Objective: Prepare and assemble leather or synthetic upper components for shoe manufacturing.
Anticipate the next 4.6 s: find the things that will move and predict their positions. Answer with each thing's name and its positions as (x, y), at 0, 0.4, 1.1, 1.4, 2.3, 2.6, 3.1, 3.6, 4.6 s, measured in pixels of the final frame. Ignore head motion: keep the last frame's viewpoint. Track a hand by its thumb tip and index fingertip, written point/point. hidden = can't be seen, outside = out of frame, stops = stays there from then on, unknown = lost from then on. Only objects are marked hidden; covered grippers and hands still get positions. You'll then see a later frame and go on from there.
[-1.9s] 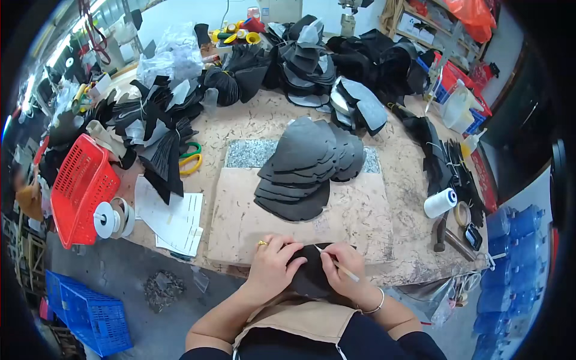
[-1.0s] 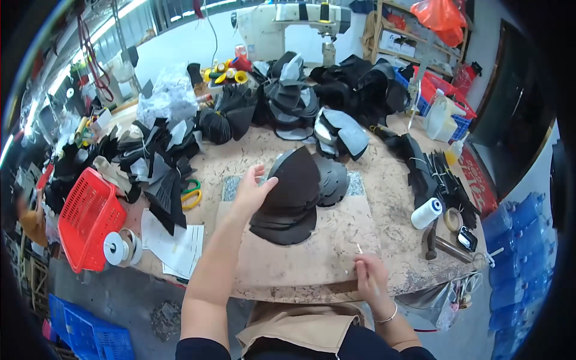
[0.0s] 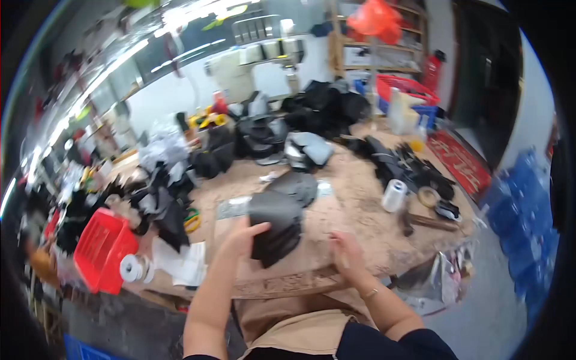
thin marking pen: hidden hidden (344, 255) (346, 231) (337, 219) (334, 216) hidden hidden (285, 212)
fanned stack of black leather pieces: (275, 227) (305, 222) (305, 222) (305, 222) (311, 232) (309, 232) (296, 214) (280, 168) (280, 168)
stack of grey-backed black leather pieces: (312, 148) (312, 148) (312, 148) (312, 148) (312, 148) (312, 148) (312, 148) (320, 152) (243, 189)
left hand: (268, 225)/(265, 210) (275, 236)/(272, 220) (205, 245)/(207, 244) (269, 250)/(265, 241) (297, 248)/(302, 241) (295, 258)/(299, 249) (283, 249)/(284, 229) (213, 247)/(208, 238) (230, 197)/(259, 187)
right hand: (335, 243)/(334, 234) (355, 241)/(355, 228) (334, 252)/(334, 239) (334, 223)/(334, 213) (323, 225)/(329, 213) (320, 227)/(327, 209) (312, 212)/(318, 197) (337, 156)/(347, 157) (269, 226)/(272, 207)

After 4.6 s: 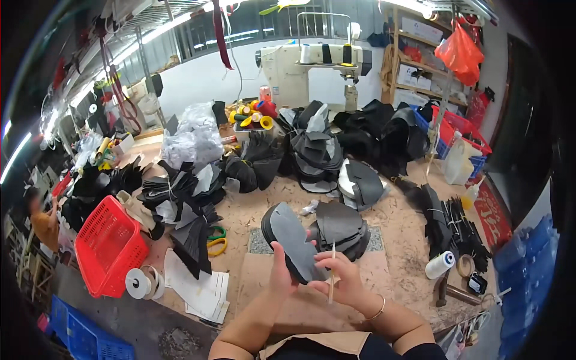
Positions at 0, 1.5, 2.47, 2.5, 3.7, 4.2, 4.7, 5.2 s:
thin marking pen: (332, 273) (347, 266) hidden hidden (373, 259) (372, 267) (455, 234) (427, 247)
stack of grey-backed black leather pieces: (292, 242) (322, 246) (269, 286) stops
stack of black leather pieces: (364, 184) (364, 184) (364, 184) (364, 184) (351, 211) (343, 227) (183, 250) (261, 287)
small bunch of black leather pieces: hidden hidden hidden hidden hidden hidden (409, 253) (385, 285)
left hand: (271, 242)/(304, 230) (316, 270)/(314, 250) (263, 269)/(271, 256) (263, 268)/(269, 255) (338, 232)/(349, 227) (327, 249)/(336, 240) (174, 245)/(196, 231) (233, 277)/(241, 271)
right hand: (311, 284)/(319, 265) (325, 272)/(330, 252) (398, 236)/(395, 231) (390, 237)/(389, 231) (350, 255)/(361, 241) (355, 254)/(356, 248) (440, 235)/(437, 230) (402, 270)/(400, 265)

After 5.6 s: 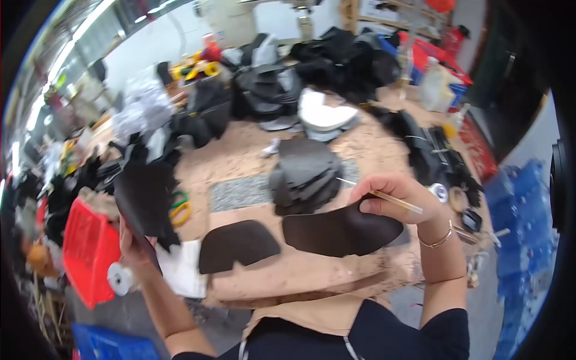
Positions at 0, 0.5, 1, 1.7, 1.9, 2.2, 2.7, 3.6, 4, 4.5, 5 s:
thin marking pen: (385, 196) hidden hidden hidden hidden (380, 92) (371, 139) (321, 276) (323, 275) hidden hidden
stack of black leather pieces: (144, 205) (188, 232) (370, 237) stops
small bunch of black leather pieces: (342, 229) (240, 241) stops
stack of white curved pieces: (323, 112) (323, 112) (324, 119) (359, 81) (400, 90) (399, 100) stops
thin stack of grey-backed leather pieces: (324, 132) (324, 132) (328, 131) (331, 130) (332, 126) (332, 96) (362, 108) (298, 261) (300, 261) (243, 242) (155, 222)
small bunch of dark leather pieces: hidden hidden hidden hidden hidden hidden hidden hidden hidden (332, 231) (352, 196)
left hand: (125, 235)/(130, 208) (185, 224)/(202, 211) (340, 148)/(344, 143) (319, 141)/(304, 136) (322, 137)/(304, 131) (315, 103)/(305, 93) (341, 146)/(326, 130) (304, 291)/(295, 276) (303, 289)/(295, 273) (210, 256)/(216, 240) (125, 253)/(132, 233)
right hand: (362, 210)/(354, 205) (276, 161)/(271, 160) (345, 136)/(352, 123) (380, 85)/(384, 81) (414, 93)/(420, 92) (370, 84)/(371, 85) (355, 123)/(356, 102) (305, 285)/(304, 257) (307, 285)/(304, 256) (361, 222)/(350, 202) (389, 181)/(374, 160)

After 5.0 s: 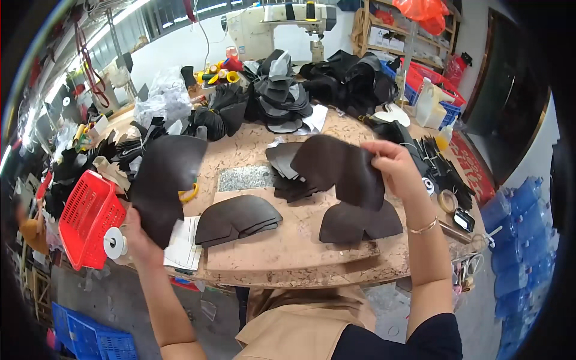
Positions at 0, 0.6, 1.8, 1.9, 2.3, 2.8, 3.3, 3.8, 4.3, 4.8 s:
thin marking pen: hidden (269, 174) hidden hidden hidden (391, 246) (334, 241) (333, 239) stops
stack of black leather pieces: (360, 224) (360, 224) (327, 228) (312, 236) (311, 233) (315, 254) hidden hidden hidden hidden
thin stack of grey-backed leather pieces: (166, 184) (183, 198) hidden hidden hidden hidden hidden hidden hidden hidden
small bunch of dark leather pieces: (340, 169) (224, 212) stops
left hand: (130, 208)/(141, 194) (143, 227)/(154, 207) (297, 241)/(301, 210) (290, 250)/(286, 217) (298, 242)/(290, 221) (295, 250)/(291, 232) (292, 260)/(291, 241) stops
right hand: (374, 163)/(361, 146) (261, 169)/(257, 161) (357, 236)/(369, 203) (338, 247)/(347, 213) (327, 241)/(338, 217) (377, 233)/(367, 206) (316, 240)/(317, 240) (315, 238)/(320, 241) (315, 238)/(320, 241) (321, 236)/(324, 238)

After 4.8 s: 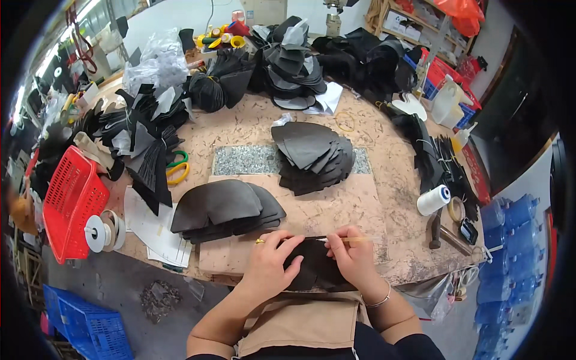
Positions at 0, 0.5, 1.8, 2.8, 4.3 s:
thin marking pen: (342, 239) (382, 253) (385, 245) (340, 246) (342, 245)
notched black leather piece: (314, 264) (316, 193) (313, 193) hidden hidden
notched black leather piece: hidden (311, 263) (319, 261) (309, 182) hidden
notched black leather piece: hidden hidden hidden (309, 266) (310, 185)
left hand: (298, 259)/(301, 240) (300, 191)/(300, 182) (300, 251)/(298, 241) (299, 256)/(295, 241) (297, 261)/(294, 240)
right hand: (331, 236)/(334, 239) (372, 244)/(366, 242) (374, 235)/(371, 235) (320, 243)/(323, 241) (327, 239)/(329, 240)

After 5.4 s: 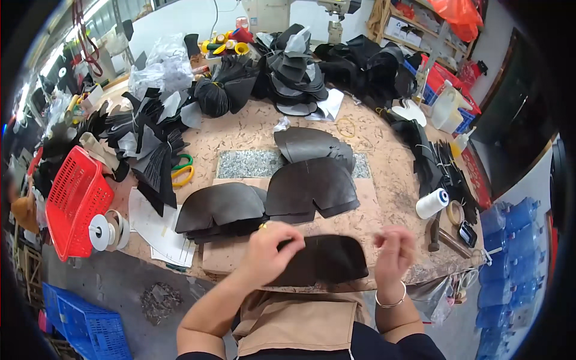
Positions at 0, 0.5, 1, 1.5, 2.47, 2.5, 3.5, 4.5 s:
thin marking pen: hidden (353, 239) (346, 250) (343, 253) (405, 250) (408, 251) (347, 251) (347, 248)
notched black leather piece: (322, 258) (311, 187) (311, 187) (311, 187) (311, 187) (311, 187) hidden hidden
notched black leather piece: hidden (313, 260) (314, 271) (313, 271) (320, 265) (324, 256) (309, 189) hidden
notched black leather piece: hidden hidden hidden hidden hidden hidden (314, 272) (310, 181)
left hand: (300, 245)/(297, 238) (301, 250)/(297, 232) (303, 266)/(299, 247) (304, 267)/(300, 247) (304, 242)/(301, 235) (303, 232)/(300, 227) (305, 263)/(304, 246) (306, 264)/(304, 247)
right hand: (392, 231)/(385, 235) (335, 235)/(335, 235) (330, 246)/(330, 247) (325, 248)/(327, 248) (397, 241)/(393, 241) (405, 240)/(401, 240) (332, 248)/(333, 248) (331, 246)/(332, 246)

